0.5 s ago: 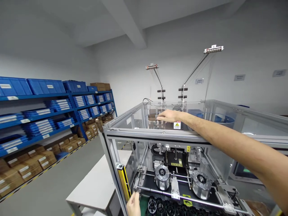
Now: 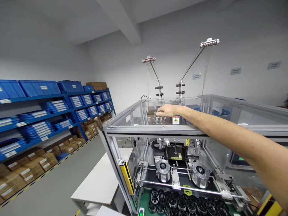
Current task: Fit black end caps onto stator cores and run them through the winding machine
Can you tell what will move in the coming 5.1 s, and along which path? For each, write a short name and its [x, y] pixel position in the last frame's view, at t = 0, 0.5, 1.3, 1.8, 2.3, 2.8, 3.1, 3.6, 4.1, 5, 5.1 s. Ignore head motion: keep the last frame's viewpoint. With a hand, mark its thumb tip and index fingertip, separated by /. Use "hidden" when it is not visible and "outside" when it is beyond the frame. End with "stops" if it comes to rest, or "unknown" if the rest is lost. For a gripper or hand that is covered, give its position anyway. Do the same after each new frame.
thin copper winding wire: [157, 115] [161, 139] [172, 201] outside [173, 201] [171, 208] outside outside [175, 201] [186, 215] [187, 215]
right hand: [155, 114]/[160, 117] [189, 206]/[174, 199] outside/[180, 211] outside outside [171, 210]/[169, 204] [169, 212]/outside [178, 201]/[174, 192] outside/[194, 203] outside outside

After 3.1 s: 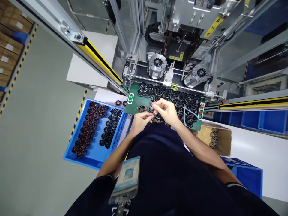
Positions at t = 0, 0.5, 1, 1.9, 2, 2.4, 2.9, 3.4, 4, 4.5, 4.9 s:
thin copper winding wire: [153, 109] [158, 113] [164, 102] [175, 116] [176, 116] [177, 117] [178, 122] [175, 121] [180, 122] [179, 119] [174, 114]
left hand: [155, 116]/[154, 116] [167, 117]/[159, 121] [172, 102]/[160, 107] [172, 107]/[163, 112] [174, 107]/[165, 112] [176, 107]/[162, 112] [182, 114]/[169, 118] [178, 113]/[168, 116] [183, 118]/[171, 119] [180, 114]/[170, 116] [184, 115]/[178, 120]
right hand: [152, 106]/[154, 108] [168, 101]/[164, 91] [214, 133]/[195, 109] [179, 120]/[179, 118] [177, 120]/[178, 119] [180, 122]/[184, 123] [193, 135]/[182, 122] [181, 128]/[179, 125] [192, 123]/[188, 123] [180, 120]/[179, 122] [195, 132]/[183, 120]

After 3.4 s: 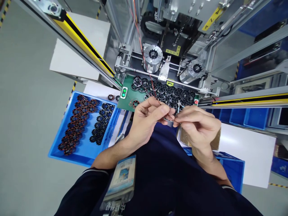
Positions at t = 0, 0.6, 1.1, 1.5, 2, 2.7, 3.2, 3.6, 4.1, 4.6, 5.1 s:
thin copper winding wire: [169, 115] [175, 116] [174, 113] [169, 107] [174, 108] [191, 111] [200, 112] [150, 70] [164, 53] [150, 32] [149, 21]
left hand: [173, 105]/[162, 109] [178, 112]/[165, 113] [175, 107]/[164, 110] [179, 107]/[173, 113] [187, 111]/[179, 116] [206, 114]/[192, 119] [213, 107]/[196, 116] [163, 77]/[157, 95] [163, 52]/[166, 53] [150, 32]/[147, 33] [149, 19]/[151, 22]
right hand: [176, 123]/[174, 120] [187, 118]/[183, 117] [174, 115]/[174, 117] [190, 127]/[178, 114] [189, 124]/[186, 118] [194, 124]/[198, 115] [203, 122]/[201, 116] [159, 89]/[159, 92] [162, 54]/[168, 61] [152, 34]/[154, 38] [151, 24]/[153, 30]

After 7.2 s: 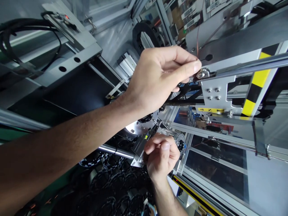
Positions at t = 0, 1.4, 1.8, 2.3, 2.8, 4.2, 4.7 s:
thin copper winding wire: [198, 60] [209, 57] [225, 59] [207, 47] [195, 55] [195, 49] [200, 56]
left hand: [221, 64]/[207, 68] [226, 62]/[213, 69] [256, 56]/[240, 51] [212, 64]/[219, 51] [196, 70]/[197, 63] [197, 60]/[195, 57] [207, 66]/[201, 67]
right hand: [162, 140]/[152, 142] [200, 76]/[200, 81] [215, 72]/[214, 76] [206, 70]/[196, 77] [193, 79]/[186, 82] [152, 129]/[152, 128] [151, 130]/[151, 129]

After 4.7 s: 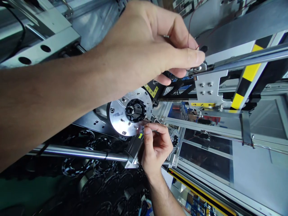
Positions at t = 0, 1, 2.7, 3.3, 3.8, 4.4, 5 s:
thin copper winding wire: [196, 47] [199, 66] [195, 80] [190, 96] [185, 101] [186, 100] [158, 117]
left hand: [204, 58]/[198, 60] [214, 61]/[202, 64] unknown
right hand: [145, 129]/[145, 129] [195, 82]/[195, 87] [194, 84]/[192, 96] [204, 126]/[202, 147] [203, 102]/[188, 98] [178, 107]/[176, 110] [159, 120]/[157, 122]

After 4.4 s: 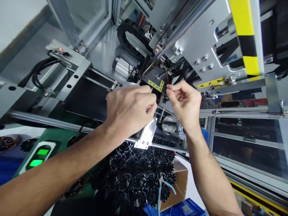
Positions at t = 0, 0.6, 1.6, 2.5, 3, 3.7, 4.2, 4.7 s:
thin copper winding wire: [168, 81] [158, 106] [156, 99] [155, 96] [154, 95] [161, 75] hidden hidden
left hand: [149, 99]/[141, 113] [152, 108]/[153, 107] [154, 96]/[149, 96] [17, 191]/[15, 175] [27, 185]/[33, 168] [152, 93]/[150, 99] unknown
right hand: [167, 90]/[167, 94] [159, 108]/[159, 110] [148, 102]/[150, 103] unknown

